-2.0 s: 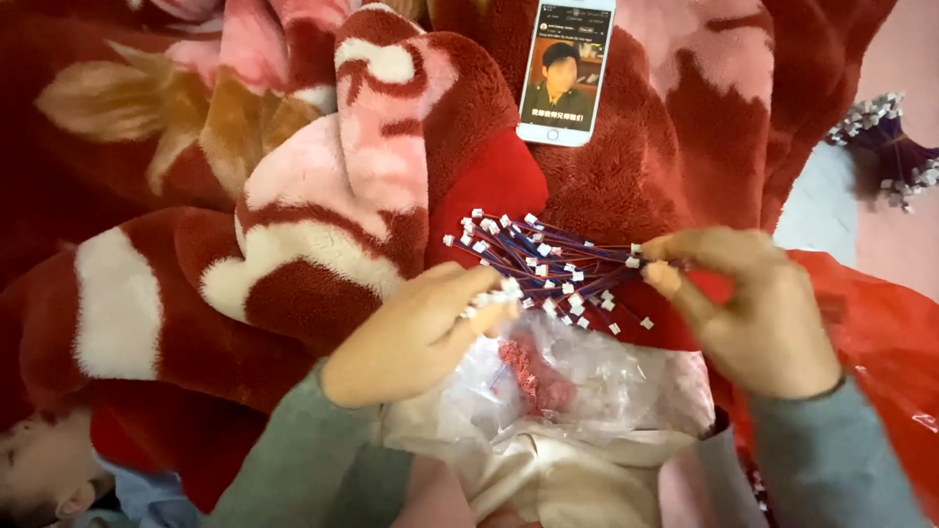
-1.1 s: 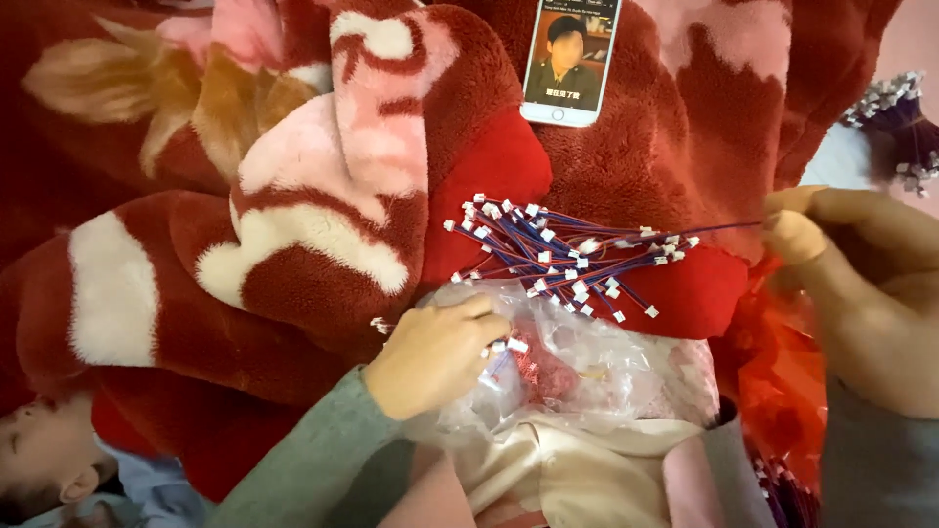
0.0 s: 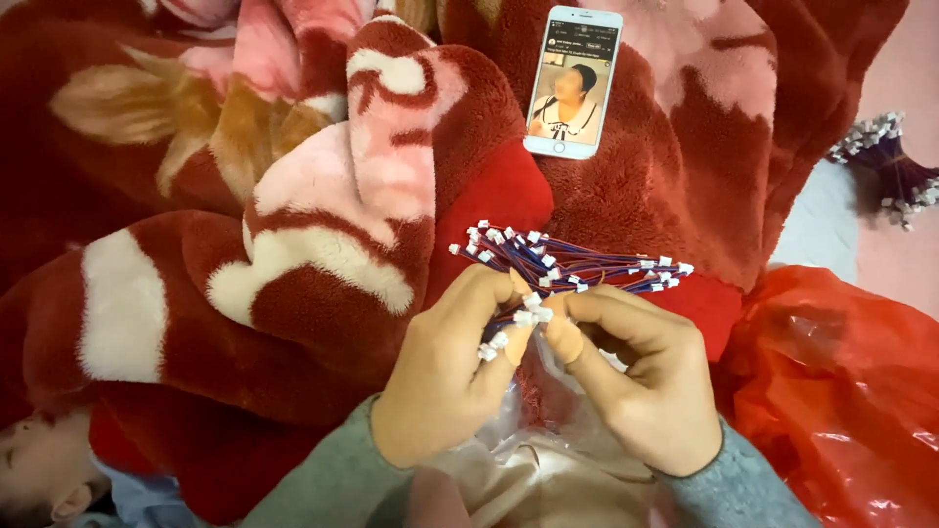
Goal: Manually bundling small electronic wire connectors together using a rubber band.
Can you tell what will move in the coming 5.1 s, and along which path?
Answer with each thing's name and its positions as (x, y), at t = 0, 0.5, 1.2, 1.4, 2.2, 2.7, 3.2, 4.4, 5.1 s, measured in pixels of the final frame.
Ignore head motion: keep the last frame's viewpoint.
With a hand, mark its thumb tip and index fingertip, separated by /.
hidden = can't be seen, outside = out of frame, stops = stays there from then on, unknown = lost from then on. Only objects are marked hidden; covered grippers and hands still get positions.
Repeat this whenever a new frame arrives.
bunch of wires with white connectors: (502, 327) (525, 336) (502, 334) (501, 336) (504, 364) (499, 350) (509, 318) (482, 323) (468, 355)
red-blue wire with white connectors: (528, 302) (527, 299) hidden hidden (496, 315) (543, 337) (540, 322) hidden hidden
red-blue wire with white connectors: hidden hidden hidden hidden hidden hidden hidden (629, 257) (566, 286)
left hand: (525, 322)/(523, 305) (541, 336)/(581, 284) (522, 324)/(562, 301) (524, 335)/(555, 306) (501, 361)/(564, 321) (549, 347)/(565, 328) (545, 327)/(553, 309) (510, 338)/(503, 334) (504, 360)/(513, 354)
right hand: (548, 329)/(539, 312) (582, 297)/(567, 288) (571, 314)/(549, 303) (581, 320)/(584, 271) (570, 338)/(549, 331) (565, 341)/(549, 352) (572, 333)/(554, 321) (687, 280)/(689, 261) (635, 289)/(631, 275)

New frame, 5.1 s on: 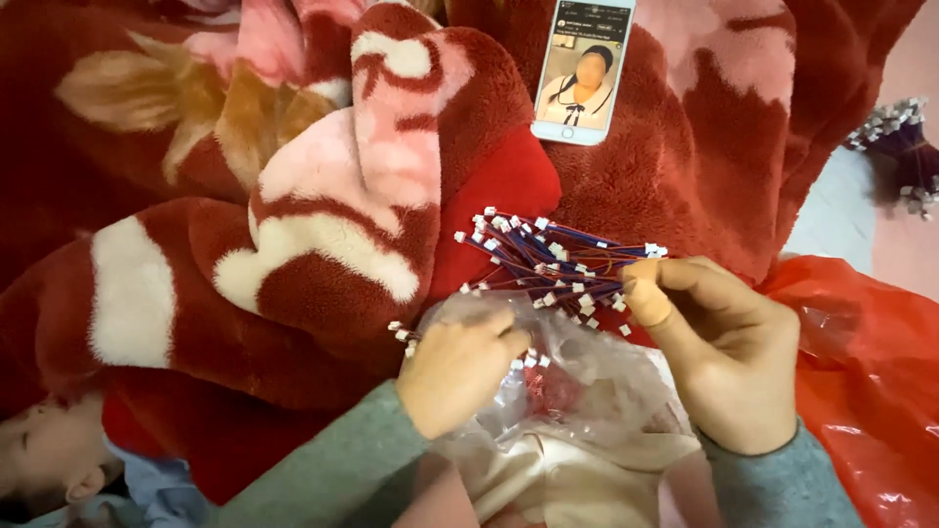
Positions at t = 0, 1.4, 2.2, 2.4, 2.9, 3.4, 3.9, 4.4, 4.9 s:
bunch of wires with white connectors: (467, 349) (508, 367) (488, 350) (494, 356) (497, 370) (500, 361) (485, 346) (507, 332) (453, 298)
red-blue wire with white connectors: (565, 282) (478, 322) (527, 329) (530, 341) (530, 341) (538, 335) (535, 343) (524, 341) hidden
left hand: (502, 355)/(512, 349) (522, 334)/(536, 338) (526, 340)/(542, 325) (538, 354)/(540, 340) (507, 358)/(550, 344) (517, 355)/(556, 340) (538, 349)/(557, 327) (533, 356)/(561, 308) (493, 298)/(498, 308)
right hand: (635, 285)/(632, 271) (542, 357)/(525, 350) (561, 342)/(539, 317) (560, 343)/(565, 297) (558, 346)/(539, 342) (564, 340)/(545, 348) (570, 343)/(552, 358) (546, 351)/(531, 361) (581, 239)/(581, 228)

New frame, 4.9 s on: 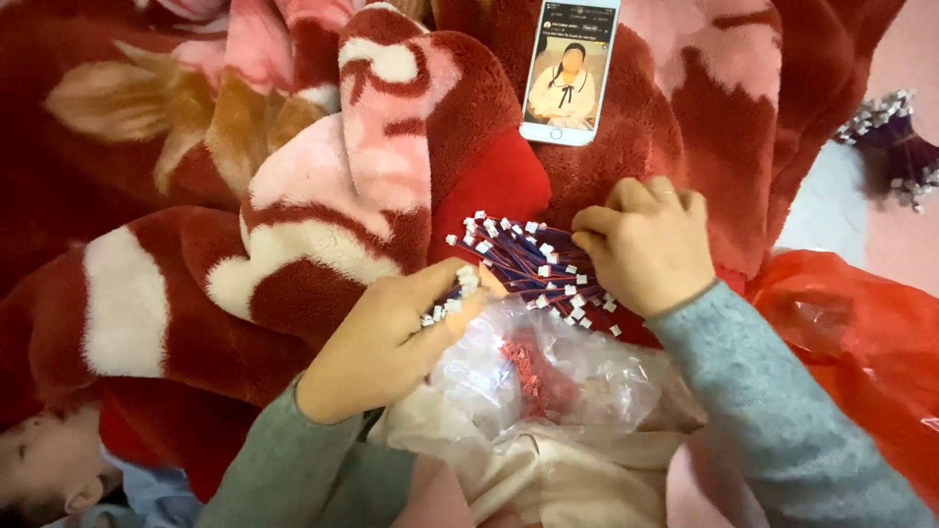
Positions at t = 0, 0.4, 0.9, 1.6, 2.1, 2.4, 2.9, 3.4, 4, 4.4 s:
bunch of wires with white connectors: (449, 298) (440, 278) (416, 264) (472, 354) (499, 334) (487, 321) (480, 320) (471, 322) (479, 320) (474, 314)
red-blue wire with white connectors: (575, 235) (587, 205) (542, 262) (562, 254) (564, 268) (546, 316) (553, 335) (612, 287) stops
left hand: (488, 296)/(494, 306) (482, 279)/(495, 255) (472, 270)/(477, 276) (507, 367)/(513, 356) (523, 339)/(512, 344) (516, 337)/(532, 325) (504, 324)/(491, 332) (525, 332)/(523, 306) (512, 330)/(510, 306) (512, 321)/(511, 300)
right hand: (577, 236)/(578, 225) (586, 199)/(586, 201) (603, 282)/(591, 238) (629, 247)/(621, 230) (630, 265)/(620, 248) (574, 329)/(561, 309) (579, 330)/(568, 314) (667, 285)/(662, 273) (666, 297)/(654, 278) (663, 294)/(650, 280)

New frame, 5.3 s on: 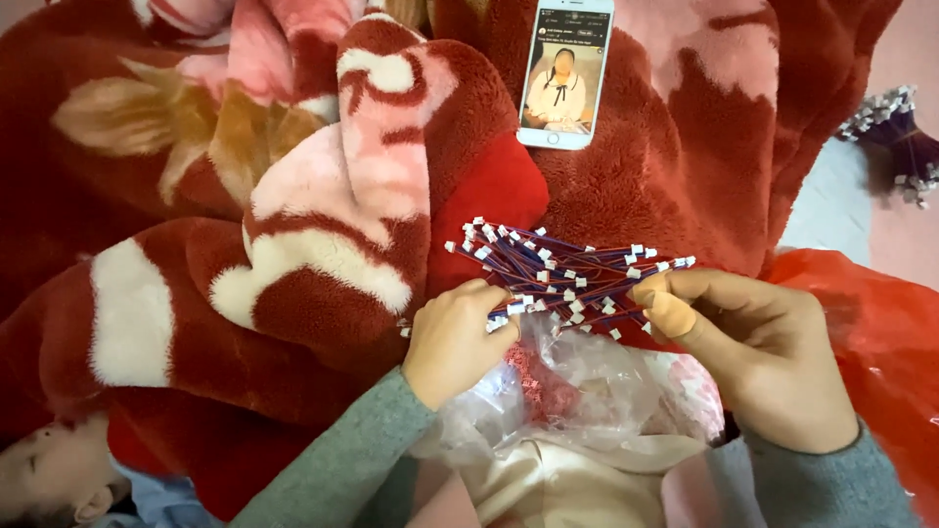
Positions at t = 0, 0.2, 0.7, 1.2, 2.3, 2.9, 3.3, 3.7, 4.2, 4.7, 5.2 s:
bunch of wires with white connectors: (472, 318) (471, 323) (470, 322) (460, 347) (453, 346) (495, 349) (484, 376) (486, 359) (491, 381) (494, 372) (493, 340)
red-blue wire with white connectors: (597, 296) (596, 298) (598, 296) (598, 301) (587, 337) (502, 344) (478, 330) (516, 347) (481, 329) (512, 341) (515, 349)
left hand: (511, 318)/(492, 324) (521, 323)/(504, 321) (509, 318)/(504, 307) (487, 348)/(504, 343) (473, 347)/(483, 333) (512, 352)/(513, 324) (490, 383)/(543, 329) (524, 351)/(527, 340) (499, 368)/(536, 342) (500, 369)/(547, 340) (526, 358)/(548, 333)
right hand: (656, 306)/(644, 292) (657, 308)/(642, 291) (657, 307)/(647, 290) (657, 308)/(649, 289) (644, 327)/(632, 307) (538, 350)/(527, 334) (550, 346)/(534, 342) (557, 348)/(557, 304) (556, 350)/(535, 345) (556, 347)/(538, 354) (542, 359)/(527, 372)

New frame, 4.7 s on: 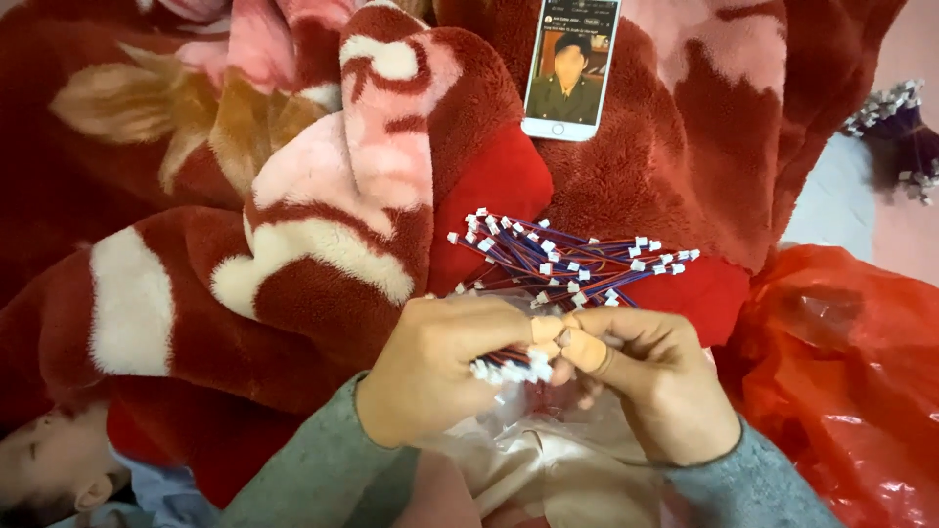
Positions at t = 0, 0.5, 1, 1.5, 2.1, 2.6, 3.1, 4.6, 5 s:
bunch of wires with white connectors: (503, 364) (502, 332) (472, 317) (462, 345) (466, 330) (501, 370) (492, 366) (487, 341) (456, 311)
red-blue wire with white connectors: hidden hidden (586, 240) (671, 203) (495, 380) (468, 320) (476, 318) (513, 355) hidden
left hand: (509, 361)/(558, 331) (535, 350)/(558, 325) (496, 325)/(496, 309) (495, 352)/(496, 337) (501, 347)/(513, 339) (518, 348)/(541, 313) (533, 347)/(556, 314) (519, 362)/(524, 350) (492, 310)/(490, 310)
right hand: (565, 340)/(547, 347) (550, 352)/(535, 364) (636, 241)/(638, 246) (738, 178)/(749, 176) (545, 363)/(532, 343) (558, 327)/(546, 307) (562, 331)/(540, 322) (543, 361)/(525, 357) (610, 278)/(616, 255)

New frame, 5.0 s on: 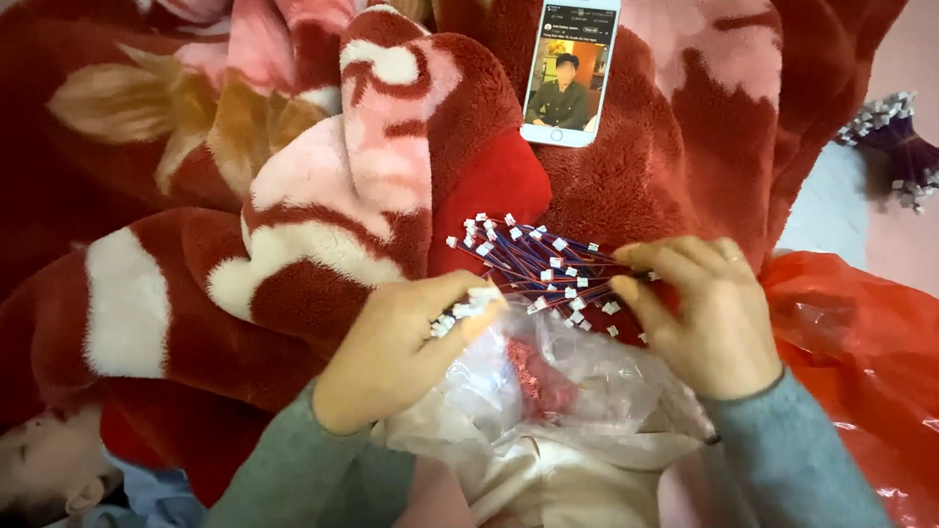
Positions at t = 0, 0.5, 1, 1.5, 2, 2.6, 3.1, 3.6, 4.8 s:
bunch of wires with white connectors: (459, 312) (469, 343) (469, 339) (474, 315) (485, 334) (500, 360) (504, 346) (497, 349) (504, 367)
red-blue wire with white connectors: (575, 264) (599, 262) (624, 261) (529, 379) (501, 406) (467, 325) (523, 326) (508, 395) (484, 320)
left hand: (496, 312)/(493, 312) (503, 352)/(505, 349) (508, 354)/(510, 335) (513, 322)/(513, 330) (523, 334)/(523, 333) (512, 365)/(533, 328) (540, 337)/(559, 312) (525, 349)/(563, 318) (497, 353)/(548, 332)
right hand: (612, 281)/(618, 259) (655, 250)/(659, 237) (700, 252)/(692, 241) (571, 347)/(558, 331) (542, 355)/(531, 358) (548, 343)/(535, 350) (560, 325)/(543, 330) (557, 331)/(540, 335) (560, 340)/(542, 329)

